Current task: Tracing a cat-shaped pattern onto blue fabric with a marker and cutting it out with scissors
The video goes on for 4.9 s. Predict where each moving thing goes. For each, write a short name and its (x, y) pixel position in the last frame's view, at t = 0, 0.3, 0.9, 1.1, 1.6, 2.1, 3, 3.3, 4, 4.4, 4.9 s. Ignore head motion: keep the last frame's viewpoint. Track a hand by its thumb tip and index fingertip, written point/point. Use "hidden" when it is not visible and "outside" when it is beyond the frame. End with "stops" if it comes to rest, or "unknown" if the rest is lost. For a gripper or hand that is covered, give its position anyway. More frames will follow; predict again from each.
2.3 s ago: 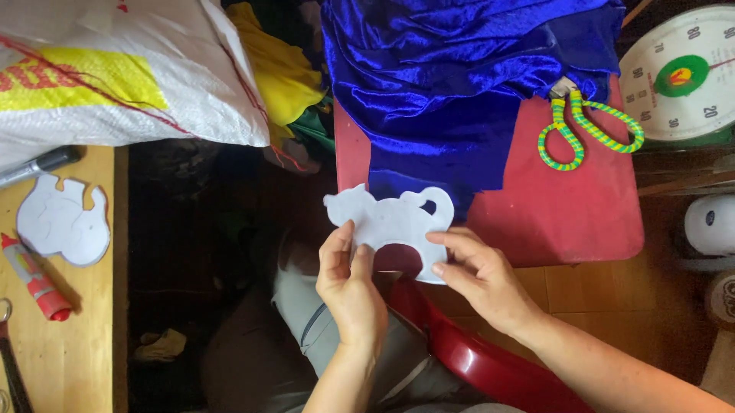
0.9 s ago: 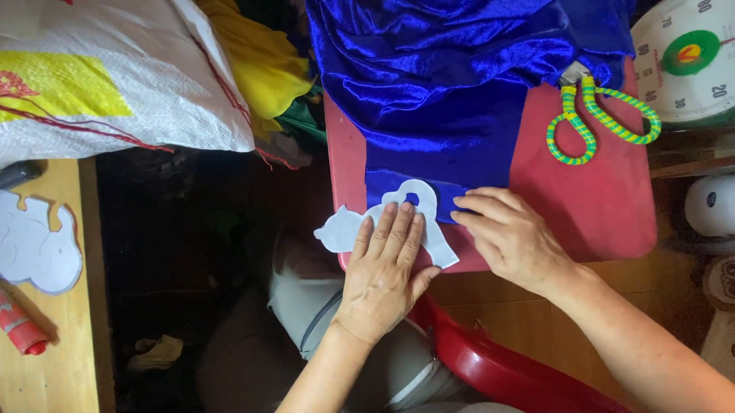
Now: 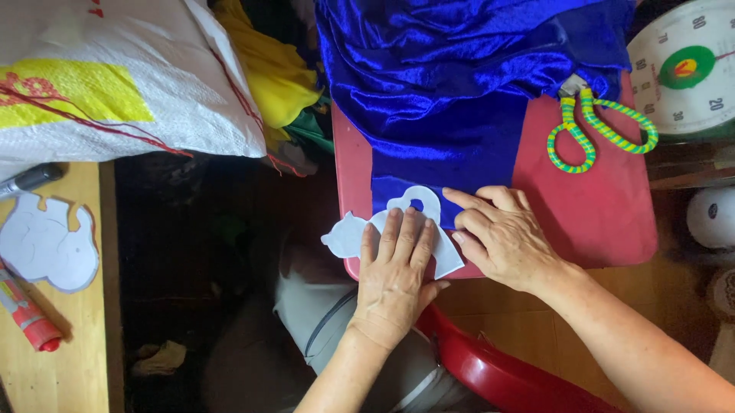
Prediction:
left hand: (445, 286)/(432, 221) (452, 283)/(432, 223) (448, 270)/(429, 224) (444, 270)/(429, 223) (448, 267)/(421, 222) (455, 267)/(423, 220) (465, 268)/(432, 220) (465, 266)/(432, 220) (463, 270)/(429, 221) (464, 282)/(429, 221) (462, 287)/(430, 224)
right hand: (456, 234)/(462, 227) (448, 219)/(449, 216) (453, 214)/(443, 209) (452, 217)/(443, 210) (453, 220)/(445, 211) (454, 221)/(450, 212) (483, 198)/(470, 201) (461, 207)/(439, 199) (444, 212)/(426, 186) (448, 212)/(429, 183) (460, 209)/(442, 176)

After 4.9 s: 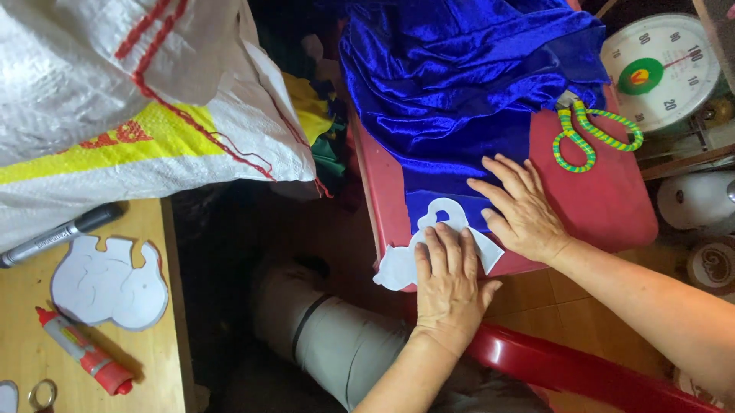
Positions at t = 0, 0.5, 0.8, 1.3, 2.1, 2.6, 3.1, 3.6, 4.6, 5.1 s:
right hand: (487, 212)/(468, 185) (491, 212)/(481, 181) (484, 216)/(472, 200) (487, 215)/(472, 203) (488, 215)/(474, 203) (487, 215)/(474, 201) (487, 215)/(474, 202) (487, 215)/(474, 201) (487, 215)/(473, 201) (480, 223)/(456, 203)

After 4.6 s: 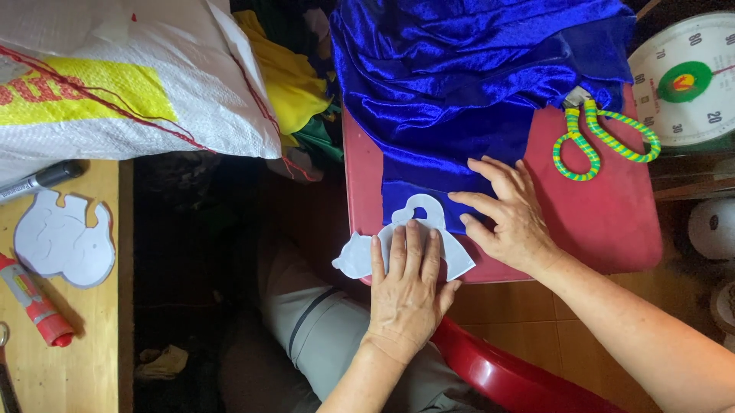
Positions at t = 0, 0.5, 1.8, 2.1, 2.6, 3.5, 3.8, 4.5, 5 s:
red marker: (34, 302) (34, 302) outside (339, 133) (439, 183) (434, 194) (433, 195) (435, 193) (439, 189)
left hand: (460, 281)/(435, 230) (471, 284)/(431, 228) (470, 295)/(442, 263) (470, 294)/(425, 229) (470, 289)/(424, 225) (469, 289)/(427, 227) (468, 289)/(429, 227) (470, 288)/(429, 227) (472, 284)/(427, 228)
right hand: (465, 215)/(451, 199) (457, 223)/(433, 199) outside (311, 168)/(312, 137) (415, 201)/(424, 186) (410, 210)/(418, 194) (410, 210)/(417, 196) (409, 206)/(419, 191) (412, 200)/(424, 186)

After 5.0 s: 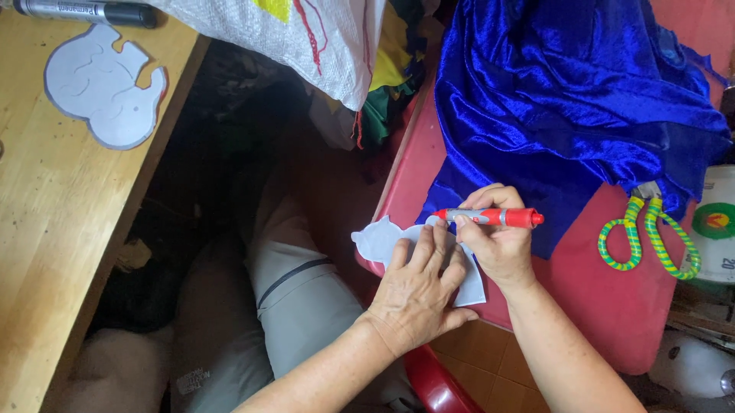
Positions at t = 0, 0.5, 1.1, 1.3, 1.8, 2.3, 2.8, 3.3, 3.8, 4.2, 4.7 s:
red marker: (489, 217) (490, 216) (500, 218) (497, 218) (500, 216) (505, 217) (508, 214) (508, 214) (516, 213) (528, 207) (524, 207)
left hand: (474, 319)/(458, 248) (481, 317)/(462, 247) (481, 316)/(460, 249) (481, 316)/(460, 250) (481, 315)/(460, 250) (484, 315)/(463, 249) (487, 313)/(463, 251) (488, 308)/(467, 240) (493, 300)/(469, 226) (496, 293)/(473, 219) (495, 289)/(478, 218)
right hand: (460, 216)/(479, 208) (460, 216)/(480, 208) (466, 214)/(488, 208) (466, 214)/(487, 209) (467, 213)/(489, 209) (477, 213)/(495, 209) (482, 211)/(499, 206) (482, 210)/(499, 204) (488, 210)/(507, 206) (498, 207)/(518, 201) (492, 210)/(513, 201)

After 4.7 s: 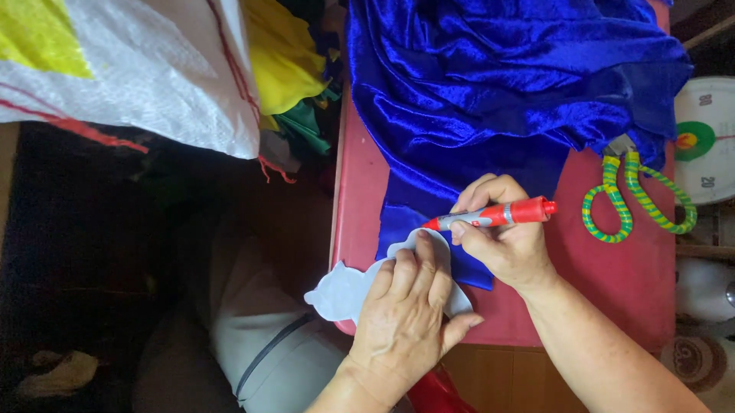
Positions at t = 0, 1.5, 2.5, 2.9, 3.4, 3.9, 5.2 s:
red marker: (489, 216) (511, 233) (531, 238) (523, 250) (524, 255) (525, 261) (523, 265)
left hand: (483, 320)/(440, 239) (461, 295)/(443, 237) (425, 285)/(444, 241) (428, 284)/(446, 243) (428, 282)/(446, 246) (430, 289)/(444, 253) (434, 294)/(445, 257)
right hand: (453, 227)/(474, 211) (472, 236)/(497, 224) (491, 241)/(515, 232) (485, 251)/(509, 238) (487, 256)/(510, 248) (485, 268)/(505, 259) (484, 269)/(505, 262)

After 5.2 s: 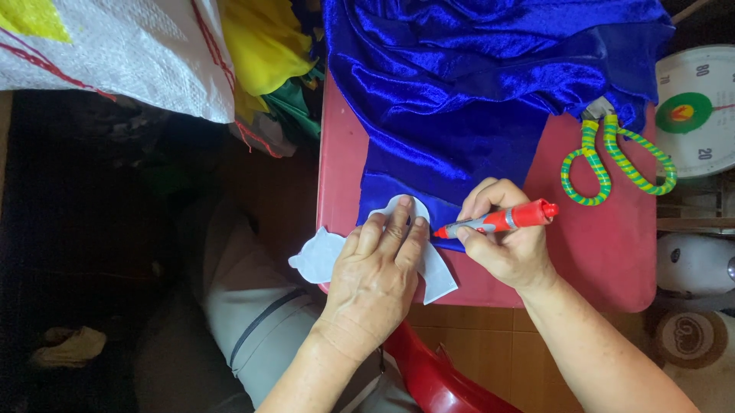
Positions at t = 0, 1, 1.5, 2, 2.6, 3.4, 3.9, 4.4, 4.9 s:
red marker: (496, 221) (501, 217) (490, 201) (495, 219) (492, 232) (460, 213) (465, 215) (466, 216) (493, 238)
left hand: (413, 254)/(422, 217) (415, 265)/(419, 222) (414, 268)/(417, 226) (411, 270)/(414, 237) stops
right hand: (460, 228)/(479, 219) (464, 226)/(482, 214) (458, 209)/(477, 193) (462, 227)/(476, 215) (457, 237)/(472, 228) (424, 222)/(443, 208) (429, 221)/(447, 210) (428, 221)/(448, 211) (457, 239)/(476, 229)

